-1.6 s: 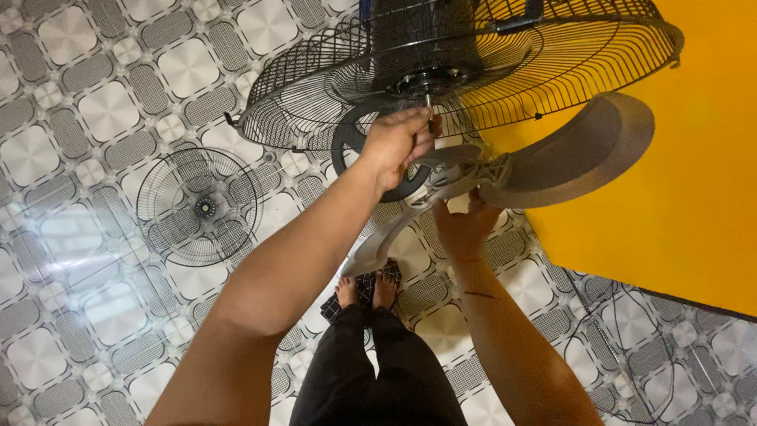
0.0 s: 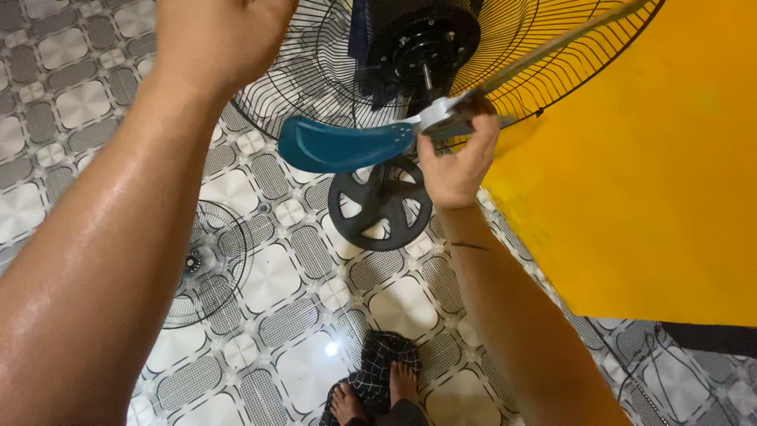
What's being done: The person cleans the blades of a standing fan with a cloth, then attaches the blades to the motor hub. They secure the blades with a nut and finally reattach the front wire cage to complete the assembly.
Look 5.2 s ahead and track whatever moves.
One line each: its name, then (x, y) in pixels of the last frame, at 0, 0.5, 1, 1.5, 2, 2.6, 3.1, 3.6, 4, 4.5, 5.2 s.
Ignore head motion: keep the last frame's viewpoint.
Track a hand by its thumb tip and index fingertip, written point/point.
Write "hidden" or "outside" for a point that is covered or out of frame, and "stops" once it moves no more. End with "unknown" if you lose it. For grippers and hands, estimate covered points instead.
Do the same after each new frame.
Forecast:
blue three-blade fan propeller: (440, 118) (447, 119) (444, 121) (437, 105) (432, 106) (428, 107) (427, 127) (430, 127) (442, 170) (449, 187) (429, 123)
black standing fan with rear cage: hidden (421, 28) (413, 30) (414, 32) (411, 28) (409, 25) (414, 43) (414, 43) (437, 83) (446, 90) (421, 44)
right hand: (422, 134)/(469, 111) (423, 137)/(483, 110) (421, 141)/(473, 110) (414, 125)/(469, 90) (418, 127)/(466, 97) (436, 120)/(469, 108) (437, 147)/(432, 106) (434, 146)/(431, 115) (445, 181)/(449, 160) (448, 196)/(448, 167) (430, 142)/(431, 108)

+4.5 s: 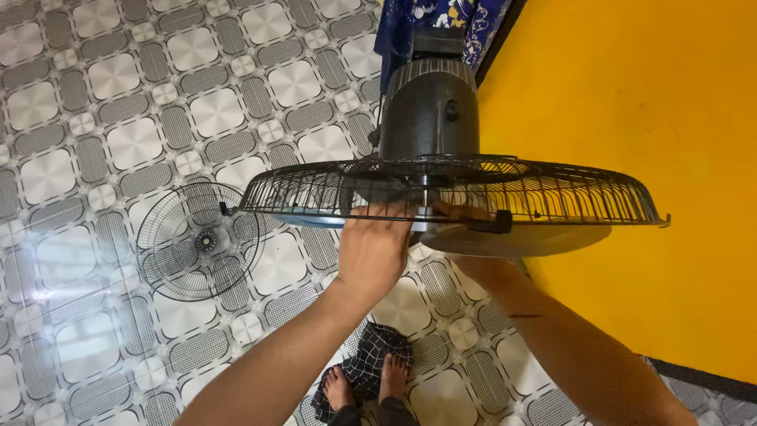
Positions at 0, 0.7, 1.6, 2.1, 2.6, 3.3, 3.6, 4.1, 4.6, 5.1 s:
blue three-blade fan propeller: (427, 222) (424, 161) (424, 152) (419, 155) (428, 162) (436, 178) (430, 181) (451, 190) stops
black standing fan with rear cage: (431, 136) (421, 93) (416, 92) (416, 94) (424, 104) (440, 119) (441, 118) (438, 127) stops
left hand: (404, 230)/(412, 208) (399, 173)/(409, 148) (397, 155)/(407, 136) unknown
right hand: (429, 231)/(433, 205) (421, 179)/(428, 149) (417, 166)/(421, 139) (421, 164)/(425, 150) (428, 170)/(458, 158) (403, 180)/(450, 170) (396, 180)/(442, 168) (425, 189)/(454, 170) (428, 191)/(456, 179) (424, 187)/(451, 170)

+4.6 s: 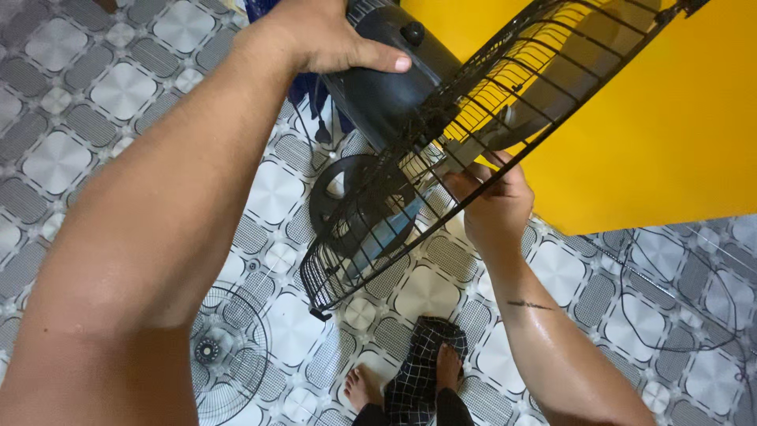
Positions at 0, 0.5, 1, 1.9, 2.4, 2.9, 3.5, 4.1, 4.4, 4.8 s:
blue three-blade fan propeller: (459, 156) (456, 155) (442, 155) (418, 121) (411, 104) (448, 125) stops
black standing fan with rear cage: (405, 97) (403, 97) (399, 92) (401, 85) (402, 98) (404, 113) stops
left hand: (400, 71)/outside (399, 72)/outside (396, 69)/(365, 28) (353, 119)/(333, 90) unknown
right hand: (453, 180)/(477, 156) (446, 177)/(467, 149) (444, 177)/(468, 149) (408, 143)/(447, 110) (402, 134)/(438, 102) (421, 185)/(470, 141) (365, 353)/(360, 321) (292, 328)/(280, 300) (280, 311)/(264, 288) (273, 293)/(253, 275)

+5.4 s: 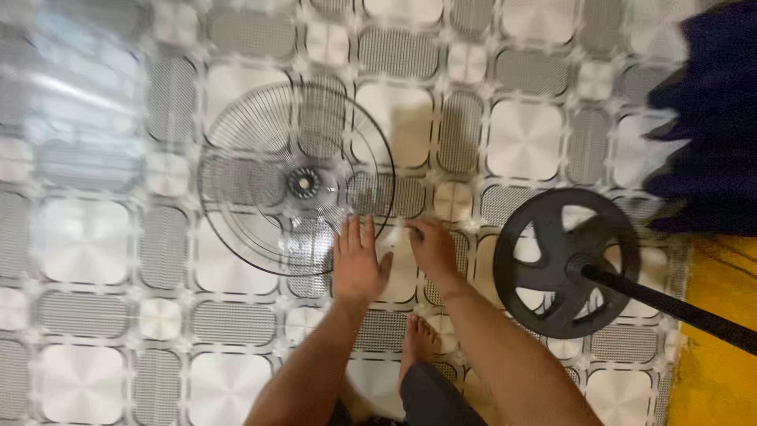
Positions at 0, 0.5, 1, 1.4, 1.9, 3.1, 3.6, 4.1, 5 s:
small grey blade nut: (415, 234) (459, 314) outside outside outside outside outside outside outside
left hand: (388, 254)/(365, 215) (463, 303)/(446, 291) outside outside unknown
right hand: (410, 232)/(409, 222) (463, 311)/(497, 247) outside outside outside outside outside outside outside

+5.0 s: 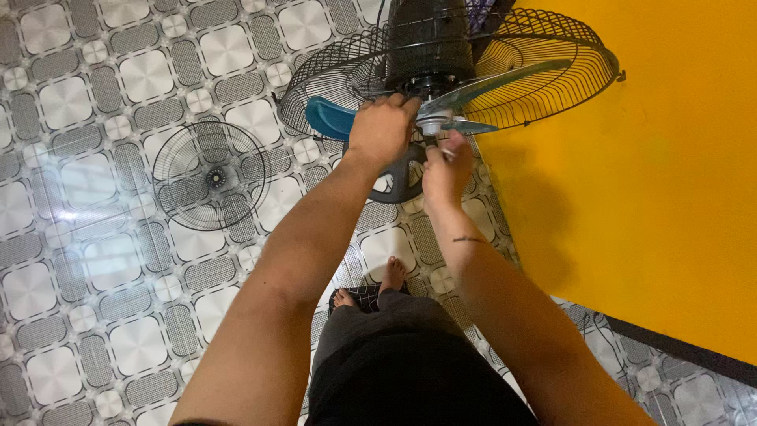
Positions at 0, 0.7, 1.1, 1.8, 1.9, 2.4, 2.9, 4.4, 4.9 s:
blue three-blade fan propeller: (433, 114) (428, 114) (427, 115) (422, 113) (422, 112) (417, 112) (419, 107) (433, 109) (433, 109)
black standing fan with rear cage: (429, 57) (429, 57) (429, 57) (429, 57) (429, 57) (429, 57) (429, 57) (454, 73) (443, 44)
left hand: (405, 129)/(415, 101) (404, 124)/(414, 102) (402, 125)/(411, 107) (394, 121)/(403, 104) (394, 122)/(402, 105) (387, 129)/(388, 126) (389, 133)/(388, 105) unknown
right hand: (429, 150)/(438, 134) (433, 137)/(430, 129) (423, 130)/(416, 137) (416, 127)/(412, 139) (415, 127)/(411, 137) (409, 127)/(413, 133) (467, 116)/(487, 104) (586, 73)/(596, 69) (580, 92)/(591, 93)

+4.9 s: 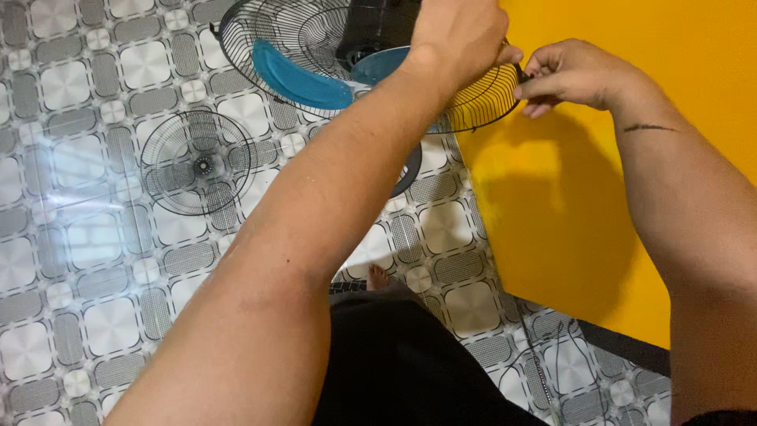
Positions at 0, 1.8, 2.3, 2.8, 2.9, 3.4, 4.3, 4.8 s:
black standing fan with rear cage: (381, 33) (364, 45) (363, 37) (338, 34) (318, 30) (361, 40) (342, 47) (340, 52)
right hand: (517, 86)/(529, 88) (395, 10)/(406, 12) (388, 17)/outside (384, 20)/(427, 4) (378, 17)/outside (285, 62)/(292, 17) (284, 52)/(316, 18) (281, 50)/(313, 18)

